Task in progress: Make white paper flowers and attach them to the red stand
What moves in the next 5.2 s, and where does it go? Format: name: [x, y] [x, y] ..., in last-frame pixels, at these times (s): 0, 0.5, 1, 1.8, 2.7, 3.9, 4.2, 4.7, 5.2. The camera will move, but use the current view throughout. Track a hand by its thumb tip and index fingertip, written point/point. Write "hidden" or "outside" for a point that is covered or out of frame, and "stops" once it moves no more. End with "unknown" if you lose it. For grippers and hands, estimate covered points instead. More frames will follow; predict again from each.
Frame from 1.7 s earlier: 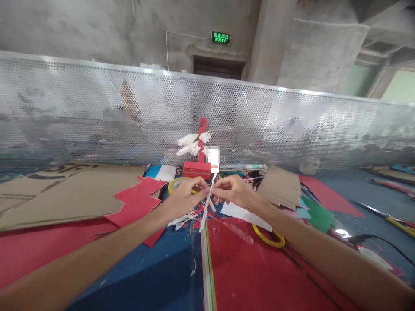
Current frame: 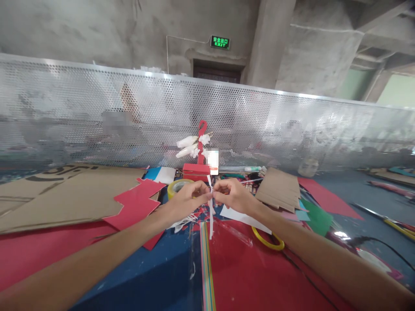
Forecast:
white paper strip: [211, 207] [211, 205] [214, 206] [214, 206] [206, 193] [196, 192] [191, 192] [225, 211] [221, 224]
white paper strip: hidden hidden hidden hidden hidden [224, 181] [243, 173] [240, 179] [219, 191]
left hand: [211, 196]/[209, 198] [213, 195]/[210, 198] [214, 194]/[209, 197] [212, 195]/[207, 196] [205, 197]/[204, 197] [194, 193]/[193, 188] [189, 187]/[190, 181] [220, 200]/[219, 196] unknown
right hand: [212, 197]/[215, 200] [212, 197]/[216, 201] [214, 197]/[215, 200] [213, 197]/[214, 200] [211, 198]/[215, 197] [236, 178]/[232, 179] [249, 167]/[246, 167] [233, 172]/[234, 171] [218, 195]/[219, 187]

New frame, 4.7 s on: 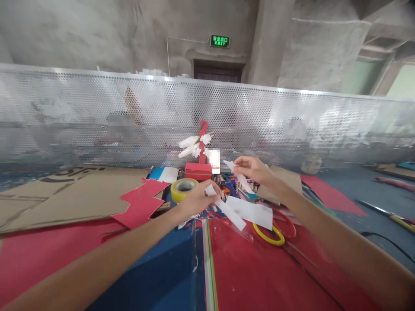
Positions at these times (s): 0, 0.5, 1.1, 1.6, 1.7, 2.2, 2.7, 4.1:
white paper strip: [226, 208] [222, 221] stops
white paper strip: [240, 177] [220, 189] [212, 186] [210, 191] [211, 191] [218, 194] [217, 193] [217, 188]
right hand: [234, 170]/[234, 169] [219, 192]/[220, 185] [220, 189]/[219, 183] [217, 195]/[216, 188] [218, 194]/[216, 187] [215, 202]/[214, 190] [219, 194]/[214, 196] [218, 183]/[219, 184]

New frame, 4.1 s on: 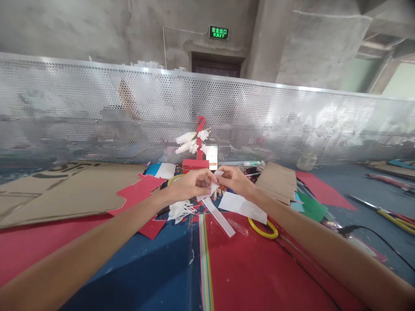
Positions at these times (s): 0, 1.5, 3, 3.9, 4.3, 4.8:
left hand: [214, 192]/[215, 184] [211, 184]/[215, 183] [206, 187]/[206, 190] [210, 186]/[209, 190] stops
right hand: [214, 180]/[216, 180] [212, 189]/[212, 179] [215, 190]/[212, 185] [213, 187]/[209, 187] stops

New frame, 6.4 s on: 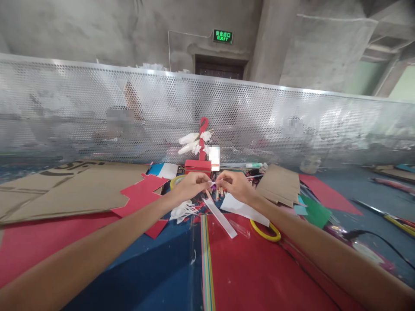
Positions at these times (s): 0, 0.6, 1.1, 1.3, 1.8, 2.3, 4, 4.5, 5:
white paper strip: [220, 217] [220, 217] [220, 217] [220, 217] [220, 217] [220, 217] [222, 207] [227, 208] [228, 213]
left hand: [214, 184]/[211, 188] [213, 187]/[211, 192] [214, 188]/[212, 191] [213, 190]/[212, 192] [213, 190]/[211, 191] [213, 190]/[211, 192] [185, 194]/[185, 196] [202, 205]/[203, 208] unknown
right hand: [216, 182]/[217, 185] [214, 188]/[212, 187] [214, 185]/[215, 188] [215, 185]/[217, 193] [215, 182]/[221, 189] [214, 184]/[217, 189] [220, 204]/[215, 198] [223, 202]/[218, 196] [224, 207]/[219, 204]

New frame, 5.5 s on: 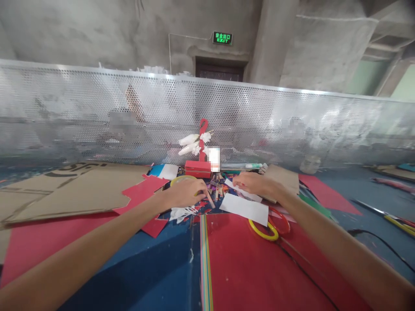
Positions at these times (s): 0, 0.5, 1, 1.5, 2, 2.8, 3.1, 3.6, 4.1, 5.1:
white paper strip: [239, 189] [226, 188] [206, 201] [200, 210] [199, 208] [200, 209] [202, 210] [207, 206] [211, 207] [207, 212]
left hand: [205, 195]/[206, 197] [217, 190]/[214, 187] [203, 190]/[201, 196] [206, 200]/[200, 197] [203, 197]/[198, 195] [209, 203]/[207, 201] [207, 198]/[205, 203] [209, 202]/[205, 203] [208, 201]/[205, 205] [206, 201]/[204, 206]
right hand: [240, 185]/[236, 187] [224, 184]/[222, 175] [205, 195]/[211, 183] [205, 202]/[205, 199] [204, 203]/[206, 194] [207, 200]/[208, 187] [208, 200]/[209, 186] [208, 200]/[207, 191] [207, 201]/[209, 193] [206, 199]/[210, 199]

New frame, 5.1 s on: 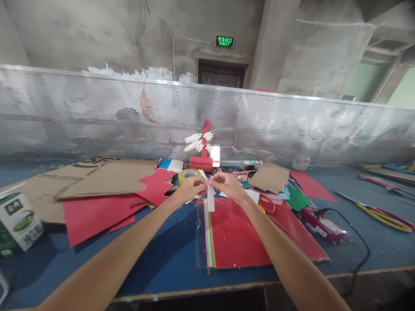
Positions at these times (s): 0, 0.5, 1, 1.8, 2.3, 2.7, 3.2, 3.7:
white paper strip: [209, 190] [206, 189] [209, 187] [207, 182] [201, 179] [186, 174] [194, 173] [194, 176]
white paper strip: hidden hidden hidden hidden [212, 180] [218, 175] [219, 172] [221, 198]
left hand: [209, 185]/[207, 189] [208, 185]/[207, 187] [208, 183]/[208, 186] [209, 183]/[205, 184] [201, 180]/[199, 182] [189, 172]/[187, 174] [197, 174]/[194, 173] [199, 176]/[197, 176]
right hand: [209, 183]/[211, 184] [208, 183]/[209, 184] [210, 184]/[210, 182] [209, 183]/[211, 183] [217, 182]/[217, 181] [226, 175]/[226, 175] [220, 179]/[222, 175] [217, 197]/[218, 195]

